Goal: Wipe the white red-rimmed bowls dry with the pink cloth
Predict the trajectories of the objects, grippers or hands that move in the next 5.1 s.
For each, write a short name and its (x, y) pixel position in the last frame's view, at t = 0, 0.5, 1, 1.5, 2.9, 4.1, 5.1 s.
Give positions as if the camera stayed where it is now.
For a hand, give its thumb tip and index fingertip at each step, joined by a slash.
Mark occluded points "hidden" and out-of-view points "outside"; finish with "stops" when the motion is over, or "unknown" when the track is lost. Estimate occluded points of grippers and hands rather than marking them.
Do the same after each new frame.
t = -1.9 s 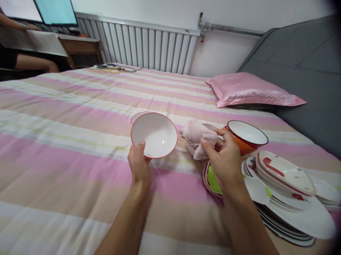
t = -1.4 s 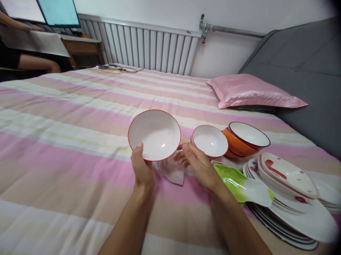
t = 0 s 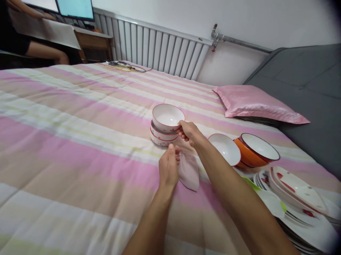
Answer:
white red-rimmed bowl: (224, 149) (224, 149) (224, 147) (227, 147) (188, 149) (196, 165) (199, 159)
pink cloth: (188, 169) (188, 169) (188, 169) (188, 169) (186, 173) (201, 151) (212, 156)
left hand: (170, 143)/(182, 151) (171, 143)/(182, 151) (182, 146)/(186, 150) (199, 157)/(200, 163) (179, 146)/(177, 140) (198, 161)/(195, 154) (191, 156)/(191, 146)
right hand: (178, 125)/(177, 130) (179, 123)/(181, 138) (215, 159)/(215, 152) (218, 153)/(212, 158) (186, 175)/(182, 164) (198, 162)/(189, 154) (215, 164)/(204, 154)

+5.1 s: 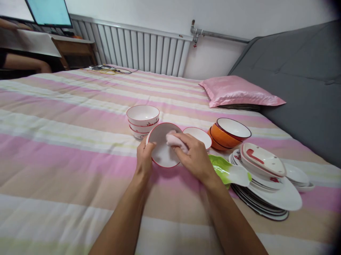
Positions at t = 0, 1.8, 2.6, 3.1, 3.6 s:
white red-rimmed bowl: (165, 145) hidden (124, 148) (168, 146) (167, 147)
pink cloth: (175, 140) hidden (160, 153) (166, 163) (164, 163)

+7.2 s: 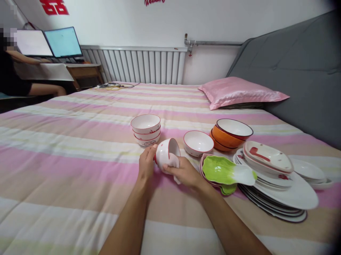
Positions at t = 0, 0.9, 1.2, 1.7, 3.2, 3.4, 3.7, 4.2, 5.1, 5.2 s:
white red-rimmed bowl: (168, 155) (169, 155) (170, 156) (168, 164) (173, 169) (174, 160) (169, 160) (160, 160) (172, 163) (173, 162)
pink cloth: (174, 164) (170, 171) (183, 159) (188, 159) (186, 147) (188, 141) (178, 151) (163, 148) (179, 155) (184, 160)
left hand: (155, 145)/(161, 148) (161, 147)/(160, 147) (157, 146)/(159, 147) (154, 144)/(163, 148) (176, 181)/(173, 172) (180, 174)/(176, 163) (180, 173)/(174, 160) (173, 169)/(178, 160) (167, 179)/(171, 179) (170, 179)/(172, 180)
right hand: (162, 167)/(161, 165) (168, 179)/(162, 170) (169, 157)/(168, 153) (177, 150)/(172, 151) (184, 146)/(179, 139) (190, 144)/(185, 135) (172, 155)/(169, 141) (158, 172)/(148, 166) (184, 147)/(175, 139) (185, 147)/(175, 139)

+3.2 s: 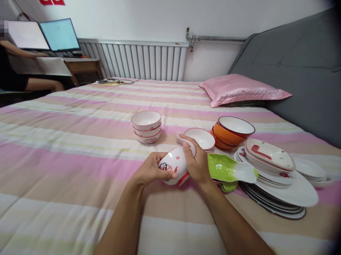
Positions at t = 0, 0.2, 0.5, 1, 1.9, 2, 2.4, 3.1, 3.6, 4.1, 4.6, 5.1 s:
white red-rimmed bowl: (175, 166) (176, 157) (170, 157) (161, 156) (173, 160) (174, 159) (169, 159) (168, 159) (172, 156) (171, 158) (165, 160) (172, 156)
pink cloth: (188, 144) (190, 138) (180, 147) (165, 144) (180, 152) (186, 157) (176, 153) (174, 155) (184, 163) (183, 163) (165, 143) (181, 163)
left hand: (178, 178)/(175, 169) (182, 171)/(177, 160) (182, 170)/(175, 156) (175, 166)/(180, 157) (169, 176)/(172, 176) (172, 176)/(173, 177) (174, 169)/(173, 165) (175, 170)/(174, 162) (167, 176)/(169, 172) (173, 173)/(173, 172) (173, 163)/(172, 156) (168, 172)/(172, 168)
right hand: (186, 143)/(181, 135) (193, 141)/(187, 132) (174, 152)/(170, 137) (160, 169)/(149, 162) (186, 144)/(176, 135) (187, 144)/(177, 135) (178, 153)/(165, 144) (172, 152)/(163, 143) (185, 144)/(176, 136) (185, 145)/(174, 138) (167, 159)/(156, 150) (182, 146)/(173, 136)

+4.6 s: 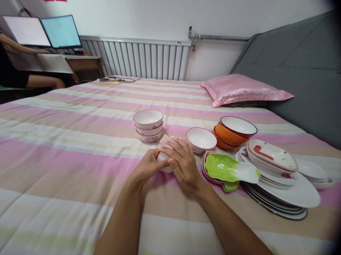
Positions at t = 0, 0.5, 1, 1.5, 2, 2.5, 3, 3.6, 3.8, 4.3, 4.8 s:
white red-rimmed bowl: (167, 159) (174, 155) (173, 156) (168, 158) (172, 155) (173, 155) (167, 158) (172, 154) (173, 154) (171, 155) (164, 157)
pink cloth: (168, 142) (184, 162) (184, 163) (177, 165) (184, 162) (187, 163) (180, 168) (185, 162) (186, 162) (183, 165) (168, 143)
left hand: (176, 162)/(175, 155) (170, 171)/(174, 167) (176, 163)/(177, 163) (173, 154)/(174, 155) (174, 166)/(171, 157) (173, 174)/(173, 169) (174, 166)/(173, 163) (174, 173)/(173, 161) (173, 173)/(173, 169) (175, 171)/(174, 165) (174, 166)/(170, 162)
right hand: (170, 158)/(159, 149) (185, 145)/(176, 135) (185, 147)/(174, 137) (177, 152)/(168, 138) (186, 144)/(179, 134) (189, 143)/(181, 134) (179, 151)/(169, 139) (187, 144)/(179, 135) (188, 143)/(181, 134) (184, 147)/(175, 136) (167, 160)/(158, 148)

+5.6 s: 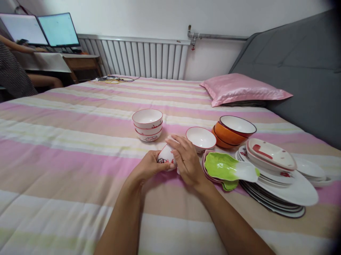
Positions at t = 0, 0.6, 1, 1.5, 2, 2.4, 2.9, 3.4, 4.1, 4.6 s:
white red-rimmed bowl: (167, 157) (172, 153) (171, 152) (166, 149) (164, 148) stops
pink cloth: (177, 164) (187, 166) (186, 168) (184, 168) (176, 172) (185, 177) (184, 162) (178, 154) stops
left hand: (178, 169)/(172, 164) (176, 170)/(176, 163) (175, 164)/(174, 156) (170, 153)/(168, 147) (167, 149)/(165, 145) (165, 148)/(164, 144) (167, 148)/(165, 144) (165, 147)/(163, 143) (168, 150)/(167, 147) (166, 148)/(165, 145)
right hand: (175, 151)/(165, 140) (187, 141)/(179, 135) (186, 142)/(179, 137) (183, 144)/(175, 143) (174, 157)/(172, 147) (181, 162)/(178, 144) (180, 153)/(178, 141) (180, 157)/(171, 147) (184, 158)/(177, 157) (179, 154)/(171, 147)

